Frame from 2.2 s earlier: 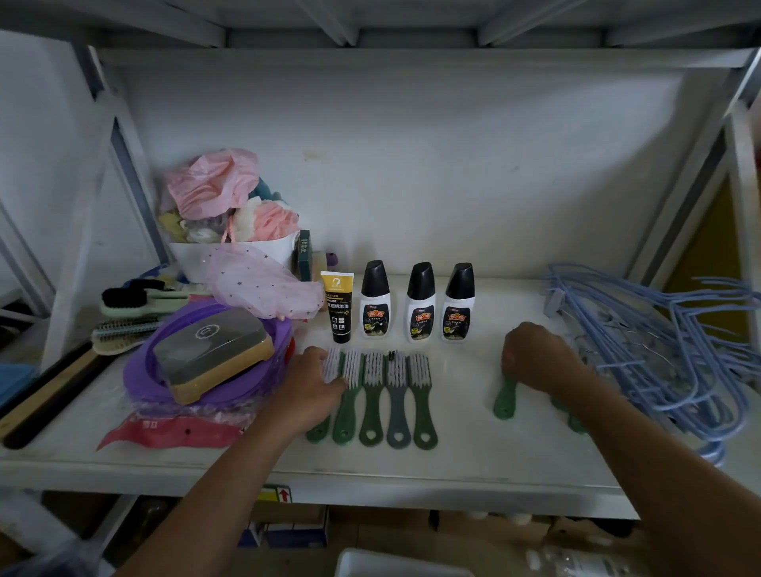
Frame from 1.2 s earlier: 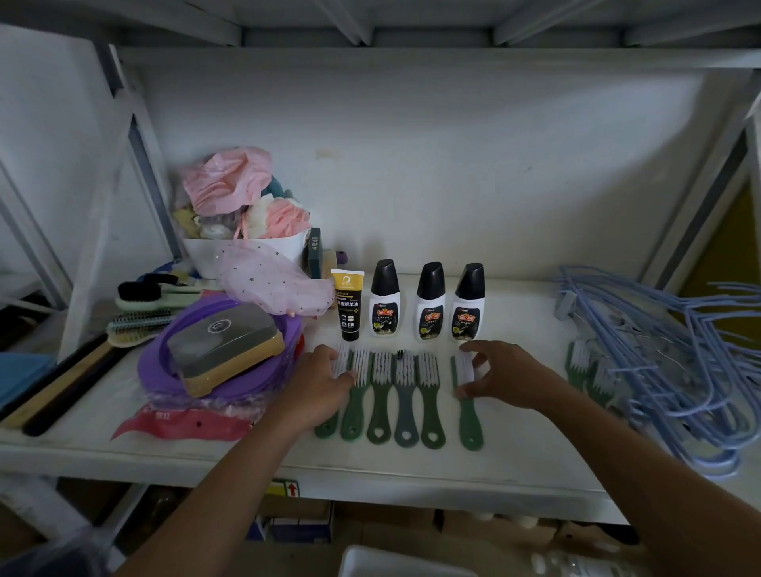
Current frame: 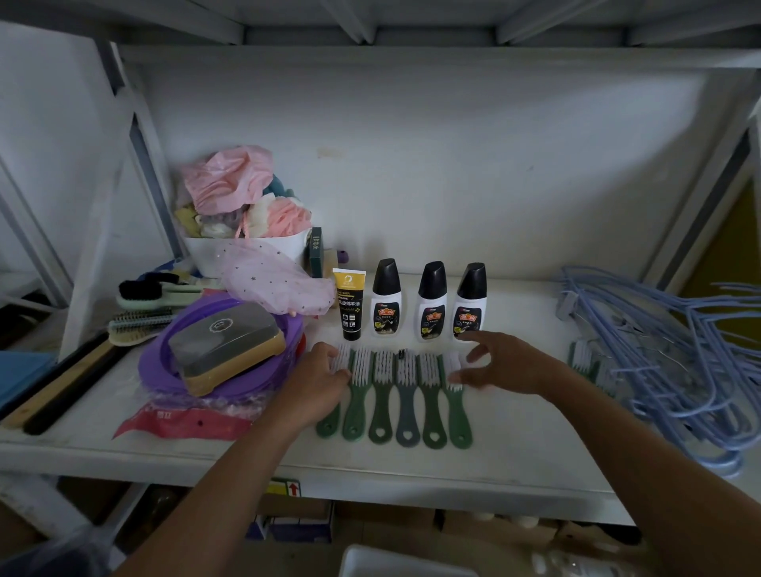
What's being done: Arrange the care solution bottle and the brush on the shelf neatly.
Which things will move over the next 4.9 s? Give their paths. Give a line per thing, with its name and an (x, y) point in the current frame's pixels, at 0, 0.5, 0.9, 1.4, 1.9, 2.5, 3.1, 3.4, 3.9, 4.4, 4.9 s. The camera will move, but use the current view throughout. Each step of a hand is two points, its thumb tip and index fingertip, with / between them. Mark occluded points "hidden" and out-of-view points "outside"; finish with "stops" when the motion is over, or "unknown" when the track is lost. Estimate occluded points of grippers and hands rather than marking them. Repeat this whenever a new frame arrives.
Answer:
green shoe brush: (579, 363) (571, 396) (516, 380) (514, 386) (481, 396) (480, 399) (480, 399) (488, 401) stops
green shoe brush: (604, 383) (604, 383) (604, 383) (604, 383) (604, 383) (604, 383) (604, 383) (604, 383) (604, 383) (604, 383) (596, 409)
left hand: (347, 366)/(341, 348) (354, 371)/(348, 342) (351, 372)/(345, 345) (347, 372)/(341, 347) (347, 372)/(342, 349) (347, 372)/(344, 350) (350, 377)/(348, 355) (353, 383)/(355, 357) (355, 381)/(354, 358) stops
right hand: (449, 377)/(457, 335) (540, 360)/(550, 362) (518, 366)/(515, 354) (496, 389)/(488, 357) (463, 371)/(477, 348) (474, 364)/(469, 346) (472, 364)/(467, 346) (479, 366)/(472, 349) (483, 370)/(478, 353) (481, 361)/(483, 347) (544, 374)/(552, 367)

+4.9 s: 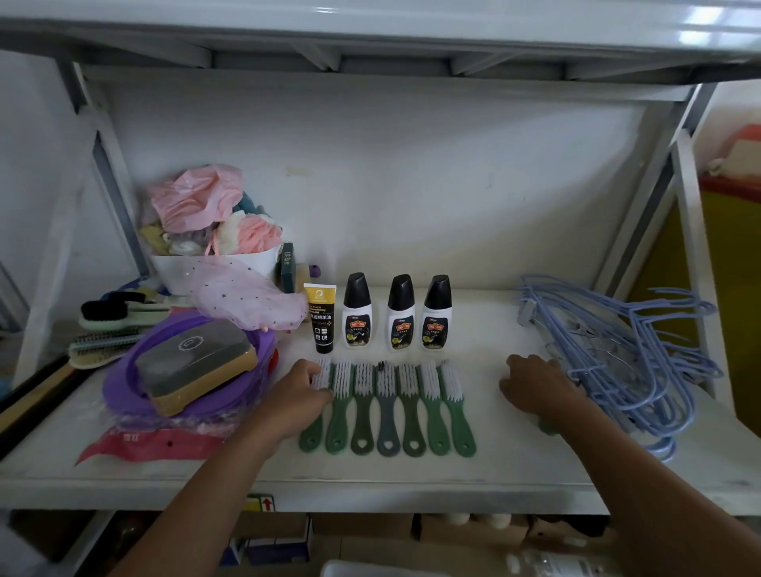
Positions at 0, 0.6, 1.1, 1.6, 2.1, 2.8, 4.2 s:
green shoe brush: (551, 407) (505, 398) (499, 392) (494, 410) (480, 408) stops
left hand: (331, 390)/(327, 370) (332, 390)/(328, 373) (331, 390)/(324, 372) (331, 389)/(326, 373) (331, 390)/(326, 372) (327, 389)/(325, 371) (338, 376)/(346, 337)
right hand: (506, 377)/(514, 370) (507, 375)/(491, 371) (489, 373)/(505, 361) (480, 395)/(484, 365) (476, 402)/(472, 361) (474, 399)/(465, 362) (417, 329)/(437, 306)

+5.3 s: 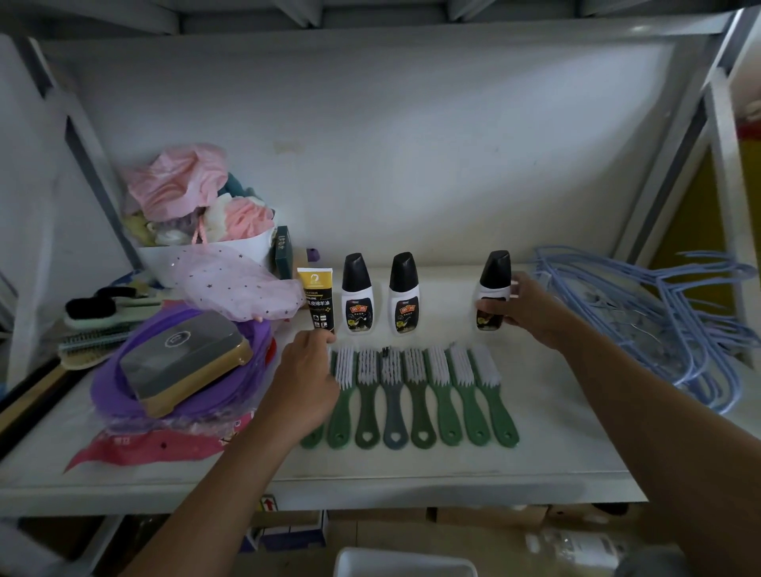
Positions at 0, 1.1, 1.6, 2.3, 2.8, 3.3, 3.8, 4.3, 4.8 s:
white bottle with black cap: (404, 294) (414, 292) (426, 292) (431, 291) (431, 292) (429, 291) (420, 291) stops
left hand: (332, 372)/(334, 333) (340, 347)/(324, 306) (339, 349)/(325, 310) (337, 350)/(322, 313) (334, 352)/(322, 315) (335, 354)/(324, 315) (340, 355)/(332, 320) (320, 353)/(312, 319) (320, 353)/(311, 320)
right hand: (477, 305)/(487, 290) (416, 293)/(423, 267) (423, 301)/(435, 270) (418, 301)/(432, 284) (418, 302)/(430, 286) (418, 299)/(435, 276) (380, 256)/(398, 214) (343, 301)/(360, 274) (366, 308)/(374, 290)

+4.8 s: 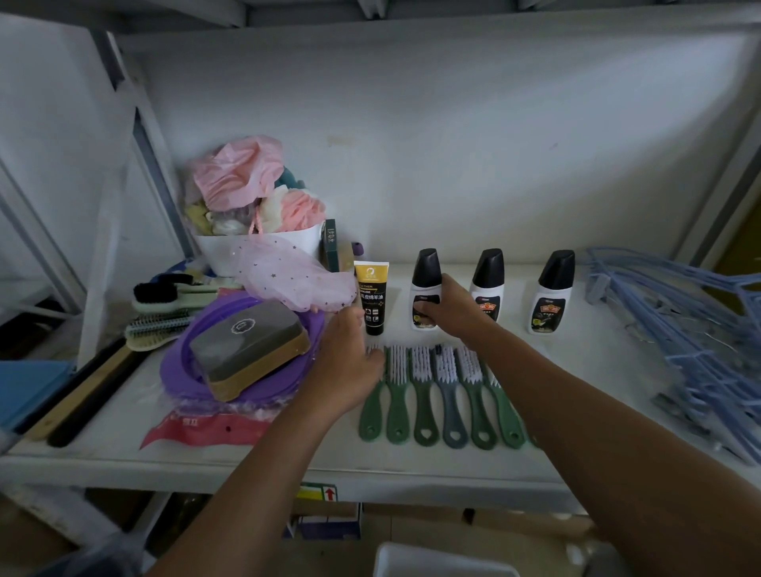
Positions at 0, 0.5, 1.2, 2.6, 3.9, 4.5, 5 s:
left hand: (380, 347)/(373, 313) (383, 347)/(377, 312) (381, 344)/(375, 314) (356, 343)/(348, 310) (375, 382)/(375, 358) (397, 382)/(384, 357) (409, 378)/(392, 347)
right hand: (418, 304)/(426, 286) (421, 304)/(429, 283) (414, 281)/(435, 244) (376, 281)/(374, 265) (463, 293)/(449, 293) (508, 354)/(529, 344) (517, 354)/(538, 342)

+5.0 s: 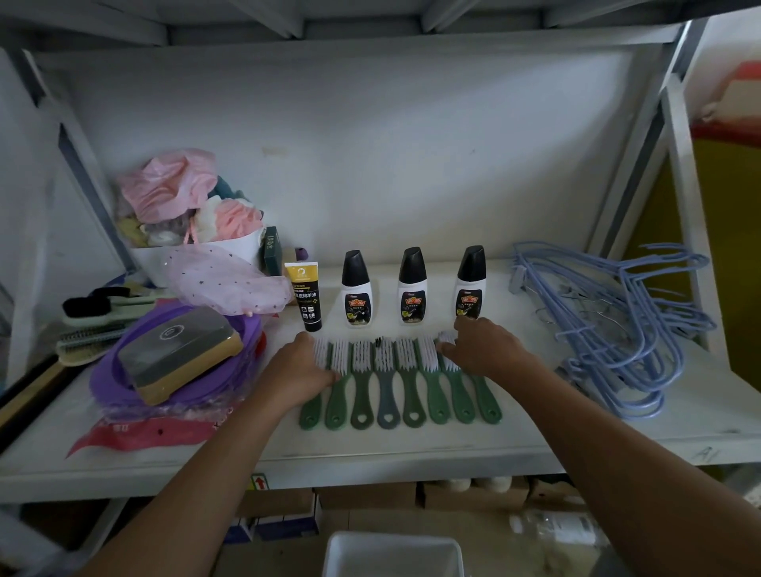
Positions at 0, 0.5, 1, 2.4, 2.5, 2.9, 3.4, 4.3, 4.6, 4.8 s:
left hand: (338, 370)/(322, 343) (339, 371)/(320, 345) (307, 325)/(292, 319) (316, 341)/(306, 335) (315, 342)/(304, 334) (310, 347)/(301, 342) (309, 346)/(298, 337) (310, 350)/(306, 334) (299, 348)/(292, 322) (299, 348)/(292, 322)
right hand: (437, 341)/(458, 329) (445, 337)/(459, 326) (470, 287)/(493, 266) (425, 235)/(439, 208) (401, 255)/(419, 226) (398, 281)/(414, 270) (407, 280)/(424, 271) (347, 270)/(360, 239) (339, 289)/(355, 272) (348, 291)/(360, 276)

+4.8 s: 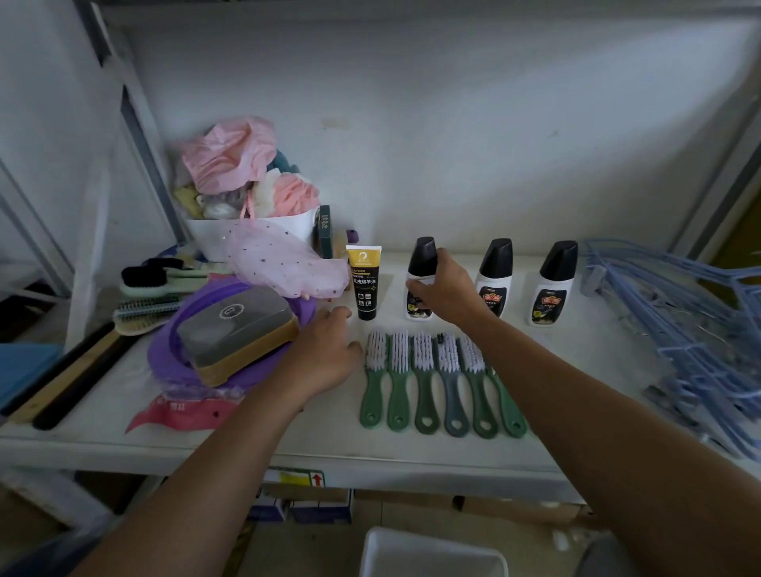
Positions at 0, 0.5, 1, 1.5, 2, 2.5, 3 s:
yellow and black tube: (365, 282) (365, 282) (365, 282) (365, 282) (364, 281) (375, 282) (380, 280)
right hand: (410, 281)/(424, 266) (419, 281)/(432, 265) (416, 282)/(431, 264) (393, 236)/(398, 202) (365, 266)/(367, 241) (374, 269)/(375, 257) (381, 268)/(381, 255)

